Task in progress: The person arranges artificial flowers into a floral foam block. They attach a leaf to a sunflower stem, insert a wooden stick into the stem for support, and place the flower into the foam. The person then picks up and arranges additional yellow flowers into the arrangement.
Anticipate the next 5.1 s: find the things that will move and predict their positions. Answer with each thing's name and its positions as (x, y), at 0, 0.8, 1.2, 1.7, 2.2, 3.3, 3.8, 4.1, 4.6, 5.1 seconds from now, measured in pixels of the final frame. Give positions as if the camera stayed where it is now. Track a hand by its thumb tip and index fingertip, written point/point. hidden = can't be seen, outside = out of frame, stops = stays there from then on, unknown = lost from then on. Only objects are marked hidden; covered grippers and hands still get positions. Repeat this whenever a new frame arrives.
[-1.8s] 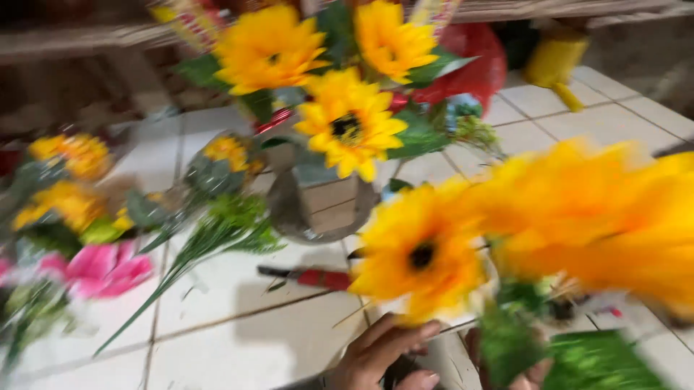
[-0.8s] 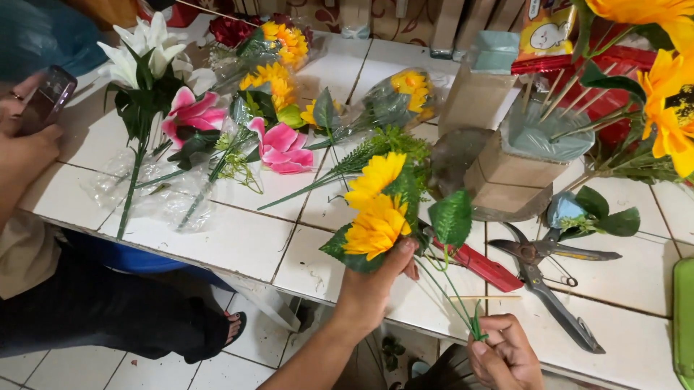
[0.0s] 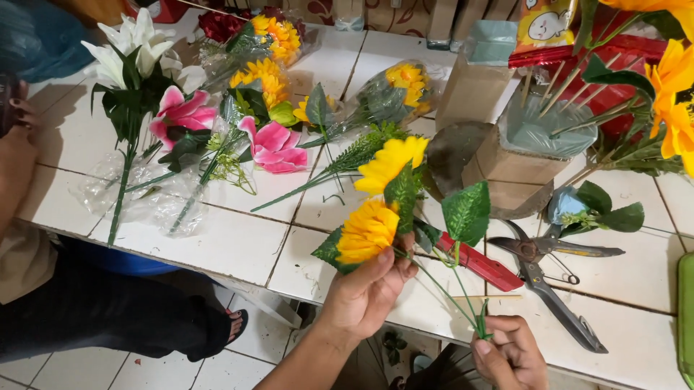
artificial sunflower sprig with two yellow blooms and green leaves: (406, 222) (420, 209) (409, 213) (405, 213) (411, 215) (413, 212) (403, 214) (391, 212) (390, 204) (377, 206)
left hand: (393, 254)/(394, 223) (419, 260)/(405, 228) (418, 252)/(423, 244) (405, 240)/(408, 239) (403, 244)/(408, 229) (405, 244)/(409, 237) (389, 239)/(397, 234) (371, 232)/(386, 244) (365, 221)/(377, 218) (359, 218)/(366, 221)
right hand: (479, 343)/(480, 324) (482, 333)/(483, 317) (473, 333)/(476, 317) (474, 330)/(474, 315) (472, 330)/(474, 317) (472, 328)/(474, 316) (469, 329)/(471, 315) (456, 335)/(463, 318) (463, 304)/(467, 291) (454, 291)/(452, 271)

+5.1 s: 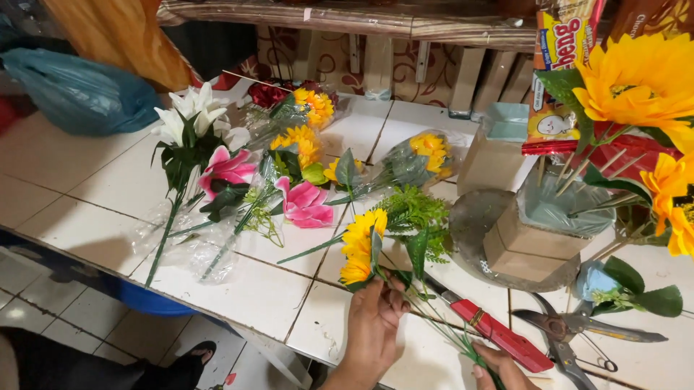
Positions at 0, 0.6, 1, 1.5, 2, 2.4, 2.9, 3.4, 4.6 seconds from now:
artificial sunflower sprig with two yellow blooms and green leaves: (399, 269) (394, 274) (372, 278) (370, 278) (387, 264) (387, 265) (406, 255) (418, 263) (356, 298)
left hand: (381, 280)/(388, 283) (379, 281)/(386, 286) (360, 284)/(368, 278) (359, 281)/(366, 276) (375, 283)/(385, 285) (377, 285)/(388, 290) (429, 307)/(431, 293) (441, 295)/(447, 288) (461, 361)/(471, 354)
right hand: (478, 367)/(476, 343) (479, 373)/(476, 352) (478, 365)/(469, 348) (483, 362)/(475, 343) (496, 358)/(491, 336) (502, 360)/(496, 341) (504, 369)/(503, 349) (513, 369)/(517, 346) (496, 362)/(485, 344)

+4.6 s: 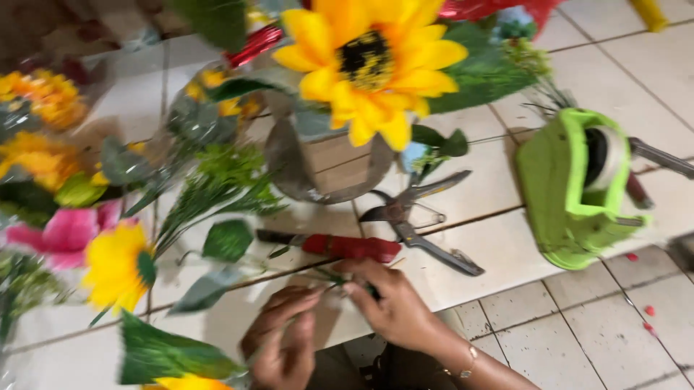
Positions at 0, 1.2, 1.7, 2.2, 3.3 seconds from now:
artificial sunflower sprig with two yellow blooms and green leaves: (201, 303) (232, 269) stops

